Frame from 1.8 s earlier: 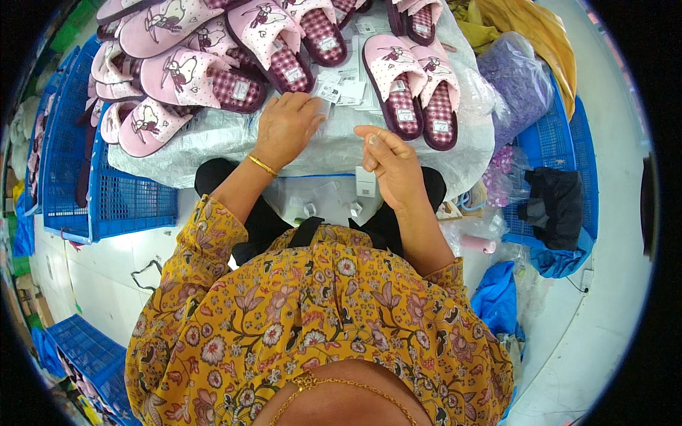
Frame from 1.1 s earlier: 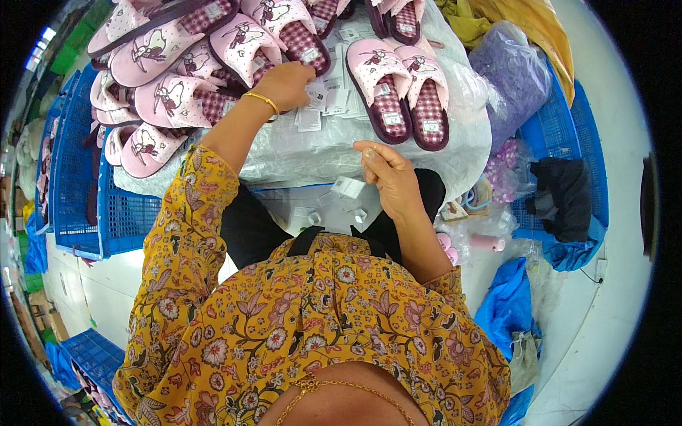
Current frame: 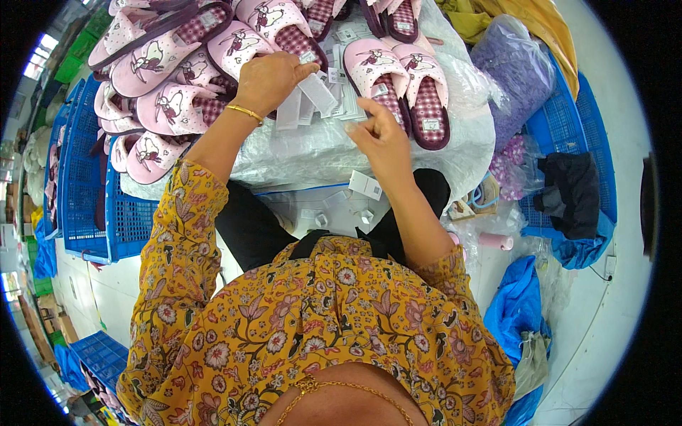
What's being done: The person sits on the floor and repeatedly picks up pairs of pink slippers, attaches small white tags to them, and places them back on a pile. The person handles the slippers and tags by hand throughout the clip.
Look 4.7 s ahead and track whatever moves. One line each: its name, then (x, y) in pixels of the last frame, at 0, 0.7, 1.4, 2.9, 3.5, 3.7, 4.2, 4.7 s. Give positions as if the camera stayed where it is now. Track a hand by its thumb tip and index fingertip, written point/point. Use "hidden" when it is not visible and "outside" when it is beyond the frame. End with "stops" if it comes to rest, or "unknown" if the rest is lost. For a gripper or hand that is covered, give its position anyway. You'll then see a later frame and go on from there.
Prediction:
pink and white hang tag with string: (365, 185) (312, 189) (309, 192) (354, 189) (347, 184) stops
white barcode label: (318, 92) (296, 102) (299, 108) (335, 176) (323, 182) (328, 183) (327, 183) (318, 181)
white barcode label: hidden hidden hidden (319, 83) (322, 90) (324, 88) (317, 73) (339, 114)
left hand: (316, 71)/(287, 73) (300, 83)/(280, 100) (299, 137)/(299, 128) (319, 97)/(313, 94) (314, 86)/(309, 86) (323, 95)/(312, 93) (312, 80)/(302, 78) (322, 122)/(316, 118)
right hand: (347, 126)/(359, 107) (295, 122)/(299, 118) (294, 139)/(306, 118) (341, 153)/(344, 148) (340, 159)/(341, 156) (340, 158)/(341, 156) (344, 155)/(344, 148) (334, 136)/(349, 107)

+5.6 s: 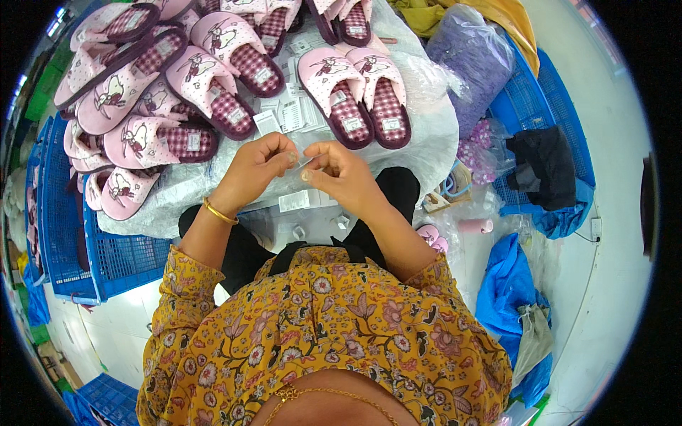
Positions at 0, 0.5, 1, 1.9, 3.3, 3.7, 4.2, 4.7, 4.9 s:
pink and white hang tag with string: (322, 198) (371, 175) (384, 165) (382, 166) (382, 175) (375, 175) stops
white barcode label: (294, 201) (347, 190) (356, 176) (353, 178) hidden hidden hidden hidden hidden
white barcode label: (303, 162) (358, 183) (363, 174) (362, 174) hidden hidden hidden hidden hidden
left hand: (293, 157)/(293, 159) (359, 121)/(366, 113) (366, 95)/(364, 93) (358, 99)/(368, 97) (361, 95)/(366, 88) (331, 93)/(337, 90) (336, 99)/(349, 89) stops
right hand: (307, 175)/(311, 155) (371, 140)/(373, 137) (374, 117)/(381, 101) (367, 117)/(376, 106) (367, 99)/(365, 94) (360, 102)/(359, 97) (360, 105)/(365, 93) stops

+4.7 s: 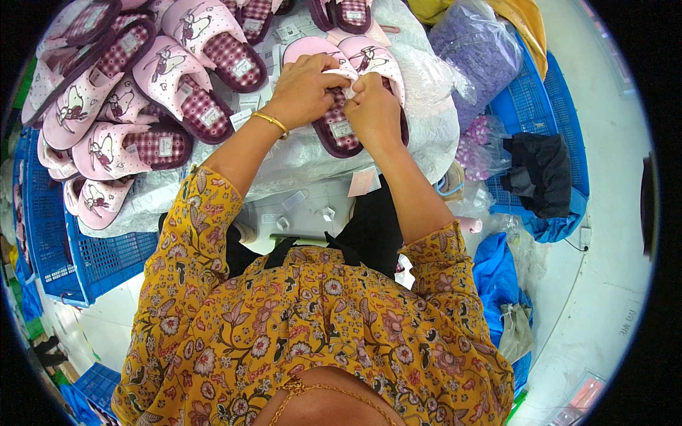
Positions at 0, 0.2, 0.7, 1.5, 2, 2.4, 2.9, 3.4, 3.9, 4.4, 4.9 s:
pair of pink slippers: (347, 91) (348, 91) (349, 93) (365, 104) (358, 89) stops
pink and white hang tag with string: (362, 182) (362, 183) (363, 182) (361, 173) (382, 186) (373, 138) (369, 142) (378, 134) stops
left hand: (326, 94)/(345, 85) (329, 94)/(343, 86) (330, 84)/(337, 81) (317, 64)/(313, 60) (327, 75)/(320, 74) (341, 74)/(340, 68) (335, 67)/(337, 71) (356, 95)/(362, 96) (359, 102)/(362, 98) stops
right hand: (354, 101)/(360, 87) (354, 97)/(357, 86) (353, 100)/(358, 87) (364, 162)/(379, 154) (380, 167)/(390, 163) (361, 119)/(373, 111) (362, 114)/(364, 113) (373, 103)/(375, 101) (375, 108)/(374, 101) (375, 111)/(373, 101) (366, 112)/(367, 105)

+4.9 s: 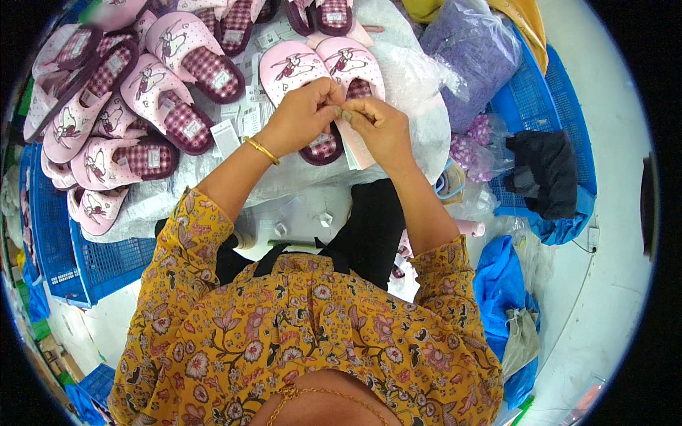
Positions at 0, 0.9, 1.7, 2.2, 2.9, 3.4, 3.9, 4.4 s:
pair of pink slippers: (64, 71) (64, 71) (64, 71) (50, 84) (51, 75) (291, 76) (316, 89) (337, 92)
pink and white hang tag with string: (356, 143) hidden outside hidden hidden hidden hidden hidden
left hand: (337, 111)/(339, 104) (295, 107)/(282, 96) (242, 154)/(230, 145) (166, 170)/(159, 168) (153, 198)/(147, 195) (203, 170)/(197, 167) (227, 151)/(224, 147) (237, 149)/(234, 147)
right hand: (346, 116)/(347, 109) (330, 83)/(348, 88) unknown

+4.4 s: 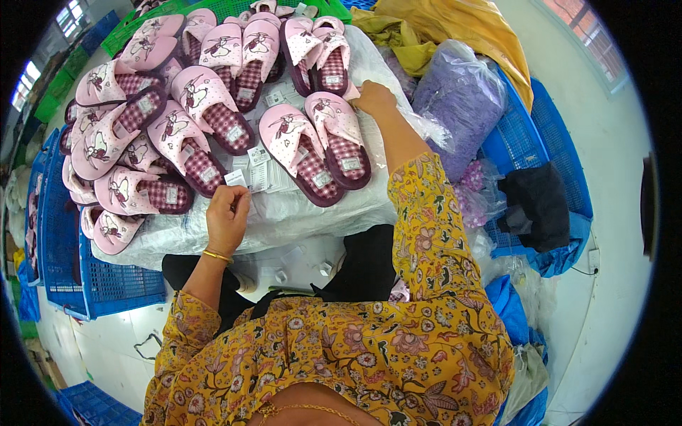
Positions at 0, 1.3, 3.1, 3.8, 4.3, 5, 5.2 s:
pink and white hang tag with string: hidden hidden (409, 155) (383, 207) (386, 195) (396, 216) (382, 236)
left hand: (247, 196)/(244, 194) (344, 155)/(349, 137) (407, 150)/(405, 159) (378, 203)/(380, 203) (379, 193)/(382, 190) (385, 226)/(393, 213) (369, 241)/(385, 230)
right hand: (351, 100)/(365, 90) (371, 155)/(370, 142) (394, 233)/(399, 221) (397, 219)/(409, 198) (377, 232)/(381, 221) (377, 225)/(382, 219) (382, 232)/(387, 227)

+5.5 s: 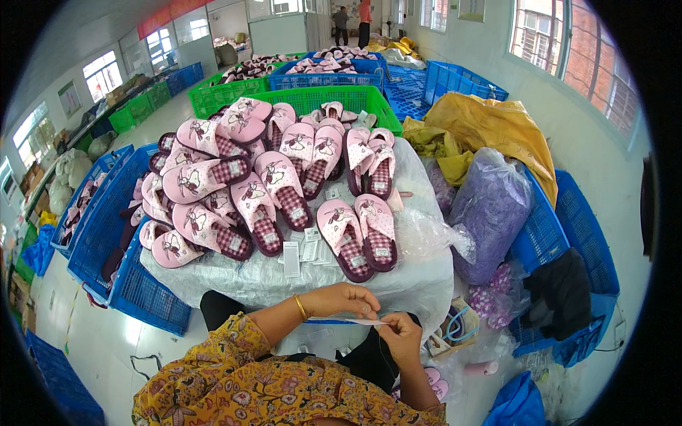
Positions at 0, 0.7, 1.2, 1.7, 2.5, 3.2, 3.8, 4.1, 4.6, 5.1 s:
pink and white hang tag with string: (369, 322) (342, 338) (352, 325) (336, 322) (330, 327) hidden hidden hidden hidden hidden
folded white paper label: (291, 259) (291, 259) (291, 259) (293, 261) (290, 233) (293, 238) stops
long white barcode label: hidden hidden hidden hidden (309, 250) (313, 243) (316, 287) (318, 297) (315, 308) (316, 314)
left hand: (368, 311)/(377, 312) (363, 309)/(358, 307) (301, 260)/(299, 251) (292, 248)/(284, 241) (284, 217)/(277, 211) (306, 262)/(307, 257) (308, 323)/(308, 313) (311, 306)/(312, 302) (313, 313)/(316, 308) (309, 302)/(313, 299)
right hand: (379, 324)/(383, 321) (384, 317)/(386, 308) (356, 309)/(357, 307) (354, 309)/(355, 307) (354, 301)/(354, 300) (357, 302)/(356, 301) (323, 287)/(325, 285) (325, 296)/(328, 294) (323, 305)/(327, 299) (333, 303)/(337, 300)

